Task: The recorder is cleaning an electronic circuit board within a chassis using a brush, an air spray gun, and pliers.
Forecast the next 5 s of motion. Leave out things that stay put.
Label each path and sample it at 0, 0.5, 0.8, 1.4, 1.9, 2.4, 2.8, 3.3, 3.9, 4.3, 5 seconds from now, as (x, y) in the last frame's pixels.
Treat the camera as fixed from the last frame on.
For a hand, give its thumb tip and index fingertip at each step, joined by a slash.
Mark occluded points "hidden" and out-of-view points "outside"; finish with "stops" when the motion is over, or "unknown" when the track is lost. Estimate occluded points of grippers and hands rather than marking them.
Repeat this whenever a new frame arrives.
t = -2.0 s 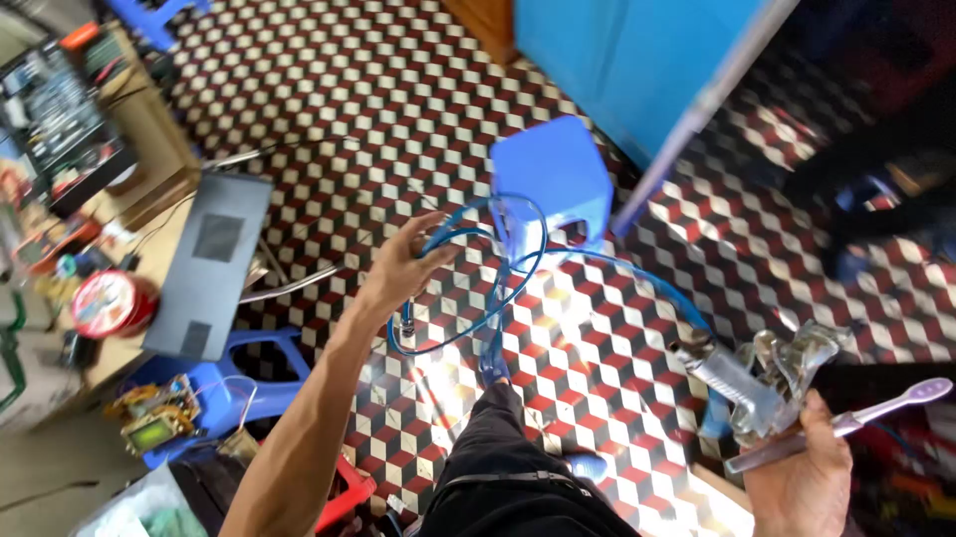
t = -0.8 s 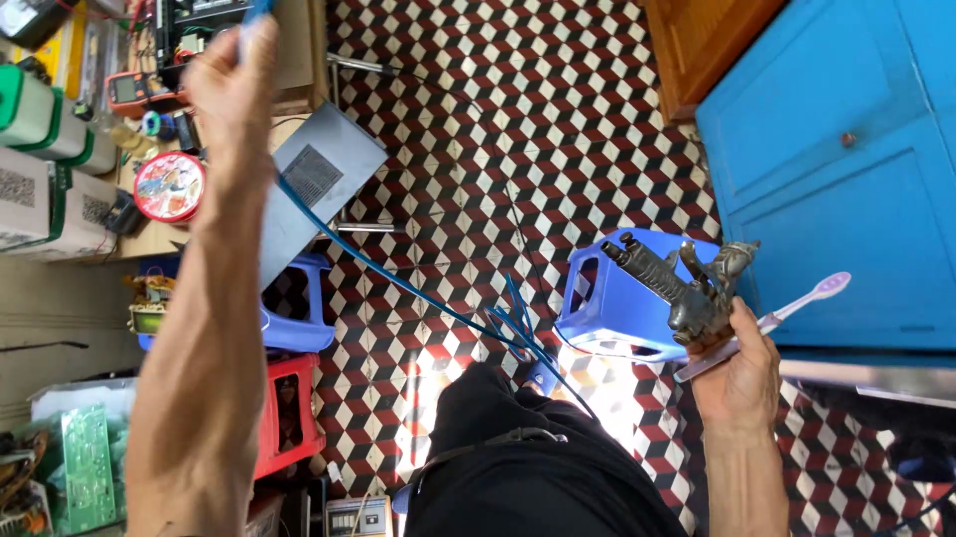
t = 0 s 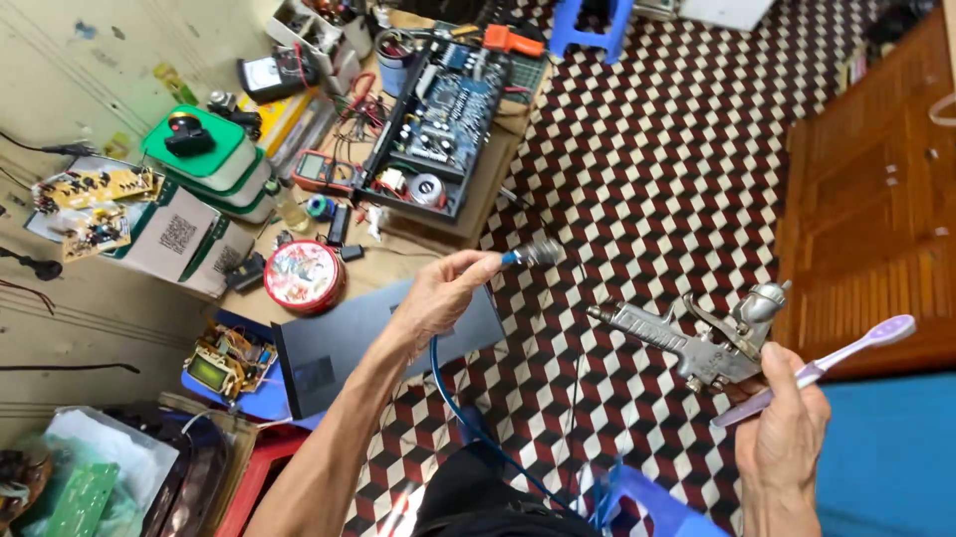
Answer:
metal air spray gun: (705, 351) (604, 21) outside outside outside outside outside outside outside (371, 35) (401, 94)
blue air hose: (456, 406) (463, 147) (454, 29) outside outside hidden hidden hidden outside (492, 22) (511, 86)
purple and white toothbrush: (814, 370) outside outside outside outside outside outside outside outside (402, 82) (420, 143)
left hand: (492, 264)/(498, 271) (445, 68)/(446, 45) outside outside outside outside outside outside outside (469, 137)/(463, 145) (404, 134)/(399, 114)
right hand: (773, 353)/(759, 343) outside outside outside outside outside outside outside outside (400, 50)/(422, 46) (433, 117)/(451, 131)

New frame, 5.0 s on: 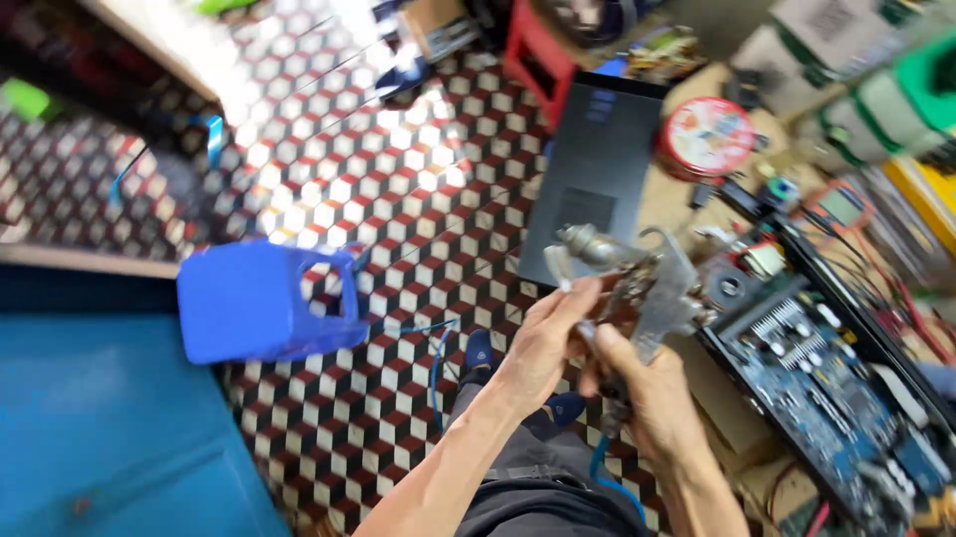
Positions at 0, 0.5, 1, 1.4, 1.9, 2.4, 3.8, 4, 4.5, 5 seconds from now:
metal air spray gun: (657, 298) (878, 444) (845, 265) (901, 200) outside (902, 236) outside (915, 390) (950, 397) (955, 507)
blue air hose: (600, 470) (757, 514) (848, 449) (922, 397) (903, 400) hidden (873, 530) (862, 512) (850, 495) (827, 502)
purple and white toothbrush: (574, 298) (632, 243) (760, 161) (772, 142) (759, 122) (783, 122) (791, 105) (796, 105) (860, 204) outside
left hand: (587, 284)/(628, 284) (657, 238)/(641, 240) (783, 166)/(773, 146) (797, 146)/(773, 148) (789, 121)/(762, 145) (811, 124)/(790, 145) (812, 109)/(785, 136) (816, 109)/(792, 138) (868, 211)/(870, 211) (953, 369)/outside
right hand: (603, 332)/(579, 347) (824, 438)/(844, 417) (834, 260)/(827, 276) (880, 202)/(883, 215) outside (896, 235)/(875, 245) outside/(930, 455) (907, 382)/(866, 405) (923, 370)/(892, 378) (947, 481)/(910, 478)

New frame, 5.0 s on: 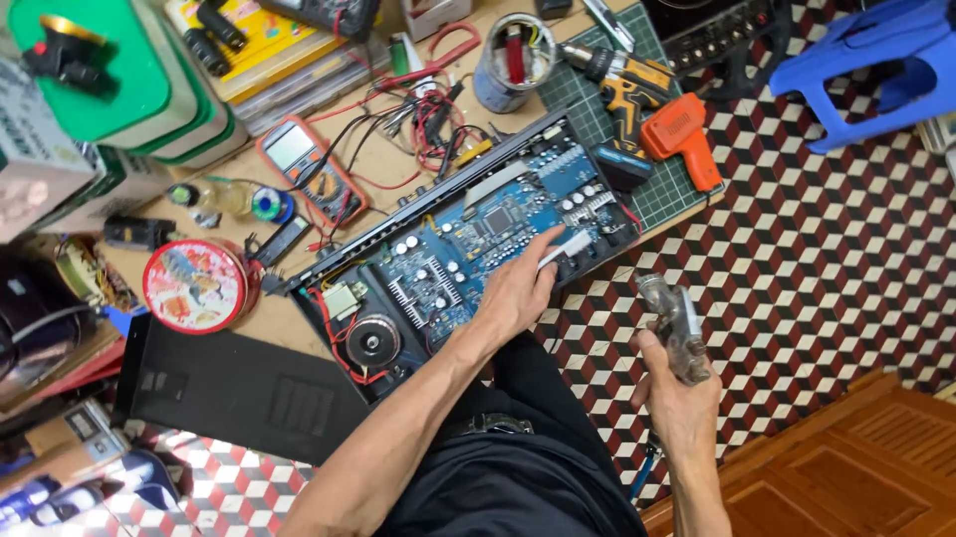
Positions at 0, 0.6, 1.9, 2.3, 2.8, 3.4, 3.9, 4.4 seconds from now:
metal air spray gun: (675, 328) (682, 326) (634, 248) (653, 236) (644, 237) (658, 277) (685, 285) (648, 279)
blue air hose: (639, 480) (658, 463) hidden (754, 429) (735, 402) (711, 422) (695, 436) (685, 416)
purple and white toothbrush: (553, 254) (547, 269) (546, 238) (550, 238) (537, 240) (481, 280) (460, 344) (436, 274)
left hand: (551, 268)/(558, 227) (564, 274)/(572, 263) (563, 250)/(555, 242) (569, 245)/(562, 236) (549, 237)/(557, 240) (498, 284)/(500, 271) (455, 285)/(470, 283) (449, 288)/(450, 273)
right hand: (647, 336)/(647, 337) (655, 335)/(652, 339) (618, 259)/(641, 290) (630, 252)/(650, 270) (619, 254)/(636, 258) (625, 304)/(638, 332) (660, 300)/(669, 298) (632, 298)/(630, 315)

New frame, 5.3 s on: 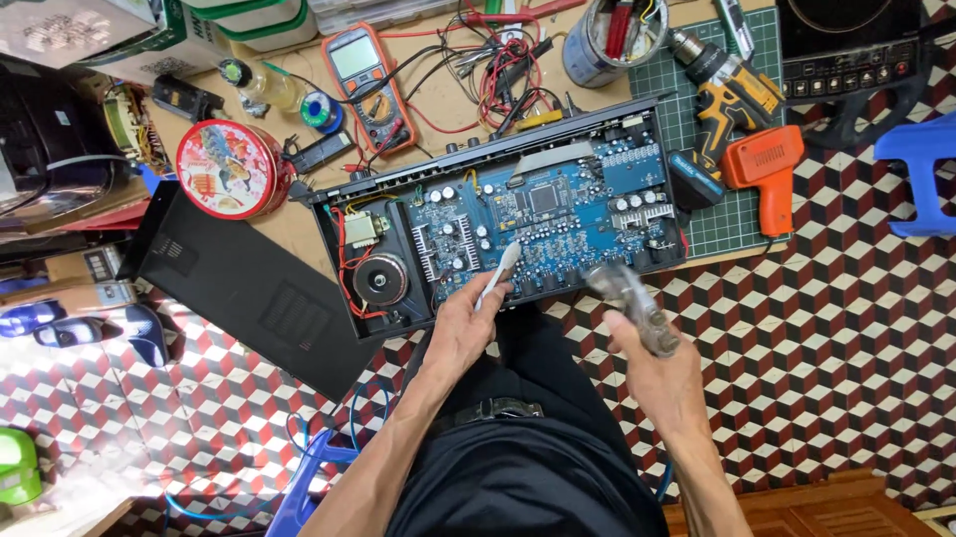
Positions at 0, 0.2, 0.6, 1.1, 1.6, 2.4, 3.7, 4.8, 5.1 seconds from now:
metal air spray gun: (635, 307) (573, 332) (515, 345) (565, 299) (665, 283) (564, 284) (811, 172) (725, 123) (725, 123)
blue air hose: (665, 482) hidden hidden hidden (648, 449) hidden (739, 366) (738, 244) (738, 244)
purple and white toothbrush: (493, 283) (470, 283) (438, 285) (434, 309) (436, 310) (429, 306) (459, 261) (493, 178) outside
left hand: (501, 291)/(509, 274) (479, 288)/(487, 272) (442, 292)/(453, 277) (434, 281)/(448, 272) (433, 281)/(449, 276) (443, 275)/(459, 260) (471, 214)/(482, 205) (524, 155)/(520, 145) outside
right hand: (618, 315)/(613, 332) (553, 348)/(562, 362) (503, 367)/(517, 366) (539, 316)/(543, 319) (638, 289)/(636, 312) (546, 294)/(563, 312) (782, 204)/(842, 173) outside outside

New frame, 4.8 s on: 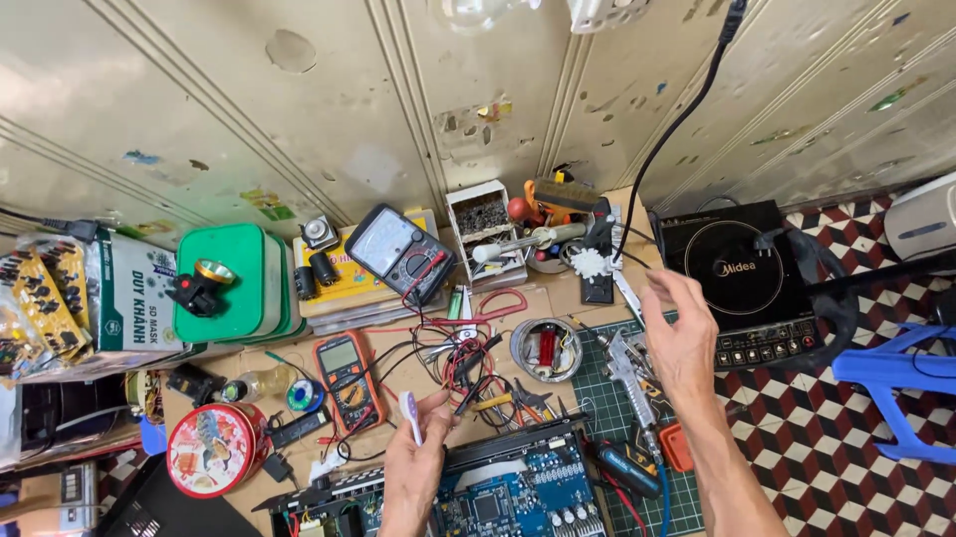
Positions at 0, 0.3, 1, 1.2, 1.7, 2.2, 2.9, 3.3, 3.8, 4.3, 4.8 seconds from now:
purple and white toothbrush: (417, 433) (451, 305) (411, 300) (397, 298) (354, 293) (311, 350) (327, 342) (335, 343) (345, 345) (357, 350) (369, 361)
long desoldering pump with white cap: (523, 243) (523, 243) (523, 238) (529, 240) (448, 239) (401, 296) (404, 292) (421, 295) (422, 298) (406, 302) (418, 317)
paintbrush with orange handle: (562, 197) (561, 193) (614, 173) (590, 191) (586, 207) hidden hidden hidden hidden (599, 190) (599, 190)
tool with round red handle: (520, 210) (520, 210) (520, 210) (520, 210) (520, 210) (498, 207) (551, 180) (552, 203) (557, 190) (562, 176) (562, 176)
left hand: (442, 414)/(444, 402) (495, 295)/(463, 269) (503, 264)/(489, 239) (513, 275)/(501, 246) (397, 258)/(387, 249) (344, 314)/(339, 312) (363, 310)/(356, 309) (374, 311)/(364, 303) (382, 315)/(370, 304) (386, 320)/(375, 311) (396, 333)/(386, 331)
right hand: (643, 292)/(651, 273) (575, 207)/(588, 163) (623, 182)/(637, 178) (597, 201)/(611, 199) (606, 183)/(606, 178) (503, 221)/(501, 205) (541, 196)/(549, 167) (535, 212)/(544, 186) (531, 194)/(525, 194) (521, 210)/(521, 206) (498, 177)/(499, 154)

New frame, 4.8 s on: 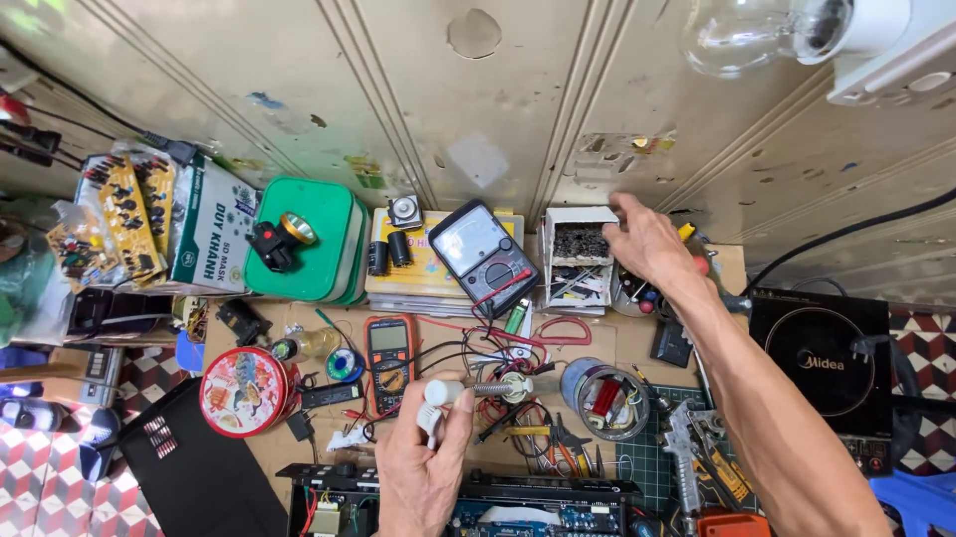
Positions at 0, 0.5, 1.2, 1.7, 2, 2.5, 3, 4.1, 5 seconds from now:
purple and white toothbrush: (430, 425) (434, 425) (427, 415) (439, 427) (437, 424) (420, 415) (444, 411) outside outside
long desoldering pump with white cap: (496, 388) (505, 385) (517, 383) (526, 398) (528, 395) (512, 387) (541, 380) (568, 492) outside
white plastic gear: (684, 362) (684, 362) (708, 326) (754, 348) (679, 338) (619, 332) (619, 332) (619, 332) hidden
tool with dark grey handle: (732, 301) (732, 301) (732, 301) (757, 305) (712, 304) (700, 319) (717, 324) (628, 415) hidden
left hand: (468, 401)/(455, 392) (471, 401)/(456, 383) (473, 395)/(461, 374) (483, 409)/(475, 388) (484, 406)/(474, 386) (463, 395)/(455, 378) (490, 390)/(478, 368) outside outside
right hand: (611, 226)/(617, 197) (617, 319)/(634, 290) (663, 350)/(675, 343) (719, 334)/(723, 320) (678, 342)/(685, 318) (686, 345)/(687, 325) (697, 336)/(717, 304) (557, 515)/(544, 502) outside

